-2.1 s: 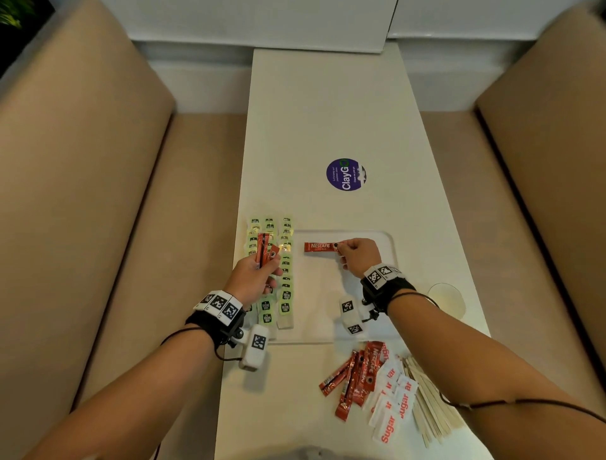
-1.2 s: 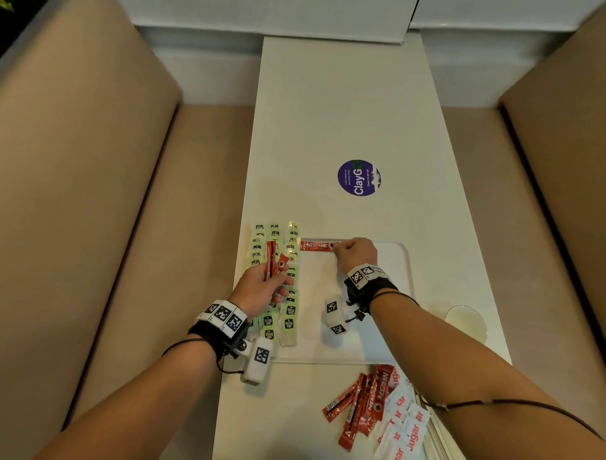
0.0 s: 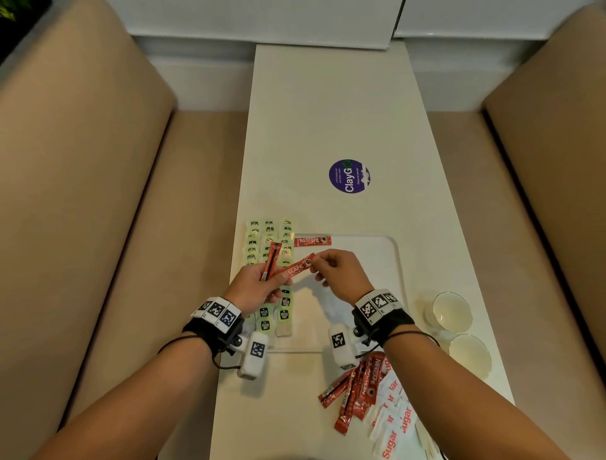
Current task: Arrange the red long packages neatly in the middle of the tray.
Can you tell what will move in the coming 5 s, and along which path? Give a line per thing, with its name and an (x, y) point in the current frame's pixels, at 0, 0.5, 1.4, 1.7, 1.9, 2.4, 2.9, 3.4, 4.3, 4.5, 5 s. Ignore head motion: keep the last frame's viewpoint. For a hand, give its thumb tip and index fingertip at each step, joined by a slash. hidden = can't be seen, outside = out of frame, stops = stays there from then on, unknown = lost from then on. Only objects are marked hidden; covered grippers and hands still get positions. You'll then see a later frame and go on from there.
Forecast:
red Nescafe stick packet: (298, 267) (306, 274) (314, 254) stops
red Nescafe stick packet: (271, 260) (274, 260) (275, 249) (275, 250) (274, 251) (274, 253) (277, 253) (290, 270) (319, 262) (315, 264) (313, 260)
left hand: (285, 275)/(287, 273) (285, 274)/(287, 274) (275, 261)/(282, 262) (275, 261)/(282, 261) (275, 262)/(281, 262) (275, 263)/(281, 262) (277, 263)/(284, 263) (296, 273)/(302, 262) (285, 288)/(289, 285) (286, 294)/(290, 292) (288, 301)/(292, 297)
right hand: (315, 257)/(311, 266) (326, 270)/(323, 270) (333, 250)/(332, 251) (330, 248)/(330, 252) (328, 246)/(329, 249) (329, 246)/(330, 250) (329, 246)/(334, 257) (308, 256)/(306, 268) (337, 263)/(336, 273) (332, 263)/(333, 271) (329, 258)/(332, 268)

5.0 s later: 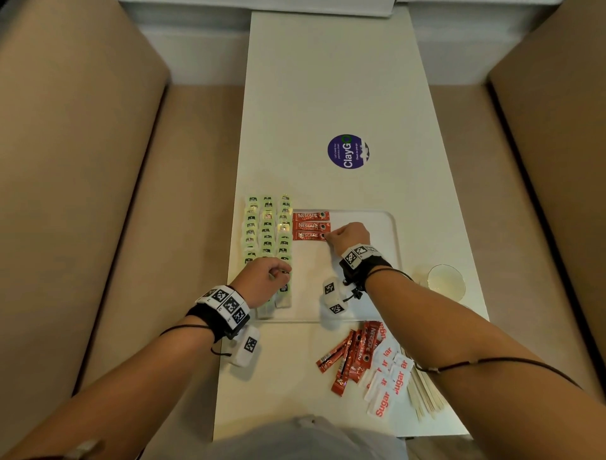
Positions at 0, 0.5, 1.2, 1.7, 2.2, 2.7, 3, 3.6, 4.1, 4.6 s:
red Nescafe stick packet: hidden hidden hidden hidden (366, 322) (354, 310) (348, 308) (322, 273) (320, 255) (315, 249)
red Nescafe stick packet: hidden hidden hidden hidden (358, 322) (327, 294) (318, 287) (285, 267) (274, 259) (269, 261)
left hand: (287, 274)/(291, 270) (286, 282)/(290, 278) (345, 337)/(338, 333) (371, 349)/(349, 345) (360, 333)/(348, 336) (328, 291)/(336, 297) (343, 284)/(333, 297) (302, 270)/(301, 271) (289, 264)/(293, 265) (283, 263)/(286, 266)
right hand: (327, 233)/(330, 243) (326, 233)/(339, 254) (369, 318)/(384, 331) (375, 338)/(380, 340) (369, 323)/(375, 305) (361, 292)/(360, 298) (346, 295)/(338, 281) (342, 273)/(338, 277) (347, 255)/(342, 258) (334, 247)/(332, 251)

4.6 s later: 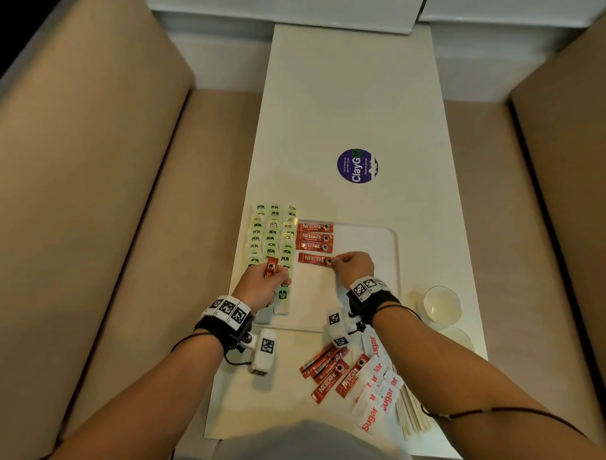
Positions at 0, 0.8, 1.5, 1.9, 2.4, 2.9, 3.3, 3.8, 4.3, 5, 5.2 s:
red Nescafe stick packet: (270, 269) (280, 281) (293, 290) (295, 277) (316, 267) (312, 266) stops
red Nescafe stick packet: hidden (276, 303) (286, 308) (278, 305) (267, 301) (268, 297) (275, 295) (284, 289) (298, 286) (304, 282) (313, 272)
left hand: (283, 272)/(286, 275) (288, 284)/(292, 285) (300, 290)/(307, 293) (296, 279)/(290, 289) (271, 265)/(285, 289) (265, 290)/(277, 290) (281, 288)/(290, 287) (284, 288)/(290, 280) (295, 290)/(297, 279) (288, 288)/(288, 288) (283, 297)/(284, 296)
right hand: (335, 259)/(332, 264) (330, 253)/(335, 261) (305, 274)/(304, 280) (318, 275)/(314, 279) (336, 269)/(333, 273) (331, 267)/(331, 273) (329, 266)/(330, 271) (326, 262)/(335, 274) (307, 279)/(306, 282) (326, 280)/(325, 286) (336, 273)/(335, 278)

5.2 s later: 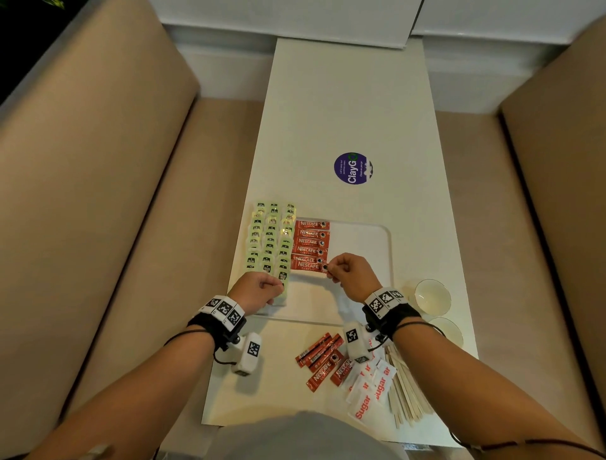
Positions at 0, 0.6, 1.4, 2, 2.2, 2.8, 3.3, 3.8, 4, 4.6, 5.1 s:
red Nescafe stick packet: (324, 353) (324, 353) (324, 353) (324, 353) (326, 359) (324, 349) (322, 313) (317, 307) (314, 300) (313, 288) (307, 283)
red Nescafe stick packet: (313, 349) (313, 349) (313, 349) (313, 349) (320, 351) (306, 330) (289, 300) (284, 291) (280, 287) (271, 283) (268, 288)
left hand: (280, 287)/(281, 287) (279, 302)/(277, 298) (285, 314)/(284, 310) (315, 353)/(316, 343) (315, 354)/(315, 343) (302, 343)/(301, 341) (304, 305)/(300, 317) (300, 294)/(295, 308) (296, 289)/(294, 301) (284, 285)/(279, 297) (278, 294)/(269, 305)
right hand: (332, 265)/(330, 271) (325, 271)/(324, 280) (323, 267)/(331, 284) (335, 353)/(328, 339) (334, 348)/(334, 342) (341, 345)/(343, 344) (339, 313)/(337, 314) (335, 300)/(332, 305) (334, 297)/(331, 307) (333, 287)/(331, 294) (323, 281)/(324, 290)

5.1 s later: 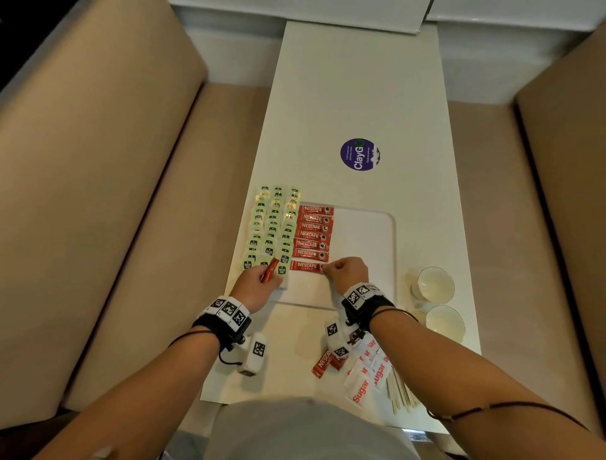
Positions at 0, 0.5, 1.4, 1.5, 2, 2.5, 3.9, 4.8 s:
red Nescafe stick packet: (270, 270) (271, 273) (279, 275) (282, 275) (296, 286) (300, 282) (308, 273) (309, 272)
left hand: (280, 276)/(270, 287) (279, 278)/(272, 286) (286, 282)/(286, 285) (289, 281)/(289, 283) (303, 291)/(301, 299) (300, 284)/(301, 283) (298, 299)/(298, 269) (304, 294)/(297, 256)
right hand: (325, 266)/(325, 274) (324, 263)/(326, 274) (329, 257)/(334, 276) (329, 256)/(332, 272) (304, 285)/(298, 283) (317, 280)/(315, 284) (323, 273)/(328, 275) (322, 259)/(334, 266)

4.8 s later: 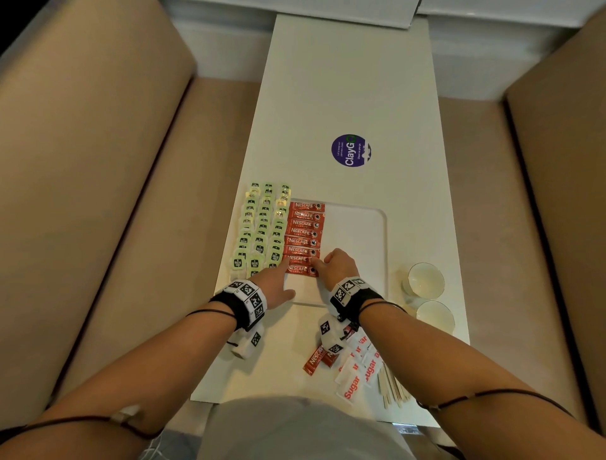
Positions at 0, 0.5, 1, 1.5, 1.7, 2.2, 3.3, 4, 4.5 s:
red Nescafe stick packet: (330, 358) (330, 358) (330, 358) (330, 358) (330, 358) (330, 358) (329, 346) (307, 310) (302, 301)
red Nescafe stick packet: (314, 359) (314, 359) (314, 359) (314, 359) (314, 359) (314, 359) (302, 321) (285, 302) (272, 295)
left hand: (295, 292)/(288, 253) (295, 293)/(289, 254) (295, 302)/(287, 263) (296, 300)/(291, 261) (298, 301)/(294, 283) (320, 340)/(316, 332) (291, 324)/(301, 328) (302, 303)/(295, 311) (287, 296)/(286, 304)
right hand: (313, 256)/(326, 263) (314, 258)/(327, 264) (316, 268)/(327, 269) (314, 269)/(327, 270) (313, 273)/(325, 276) (339, 328)/(341, 321) (336, 331)/(335, 329) (318, 306)/(318, 309) (321, 296)/(321, 304)

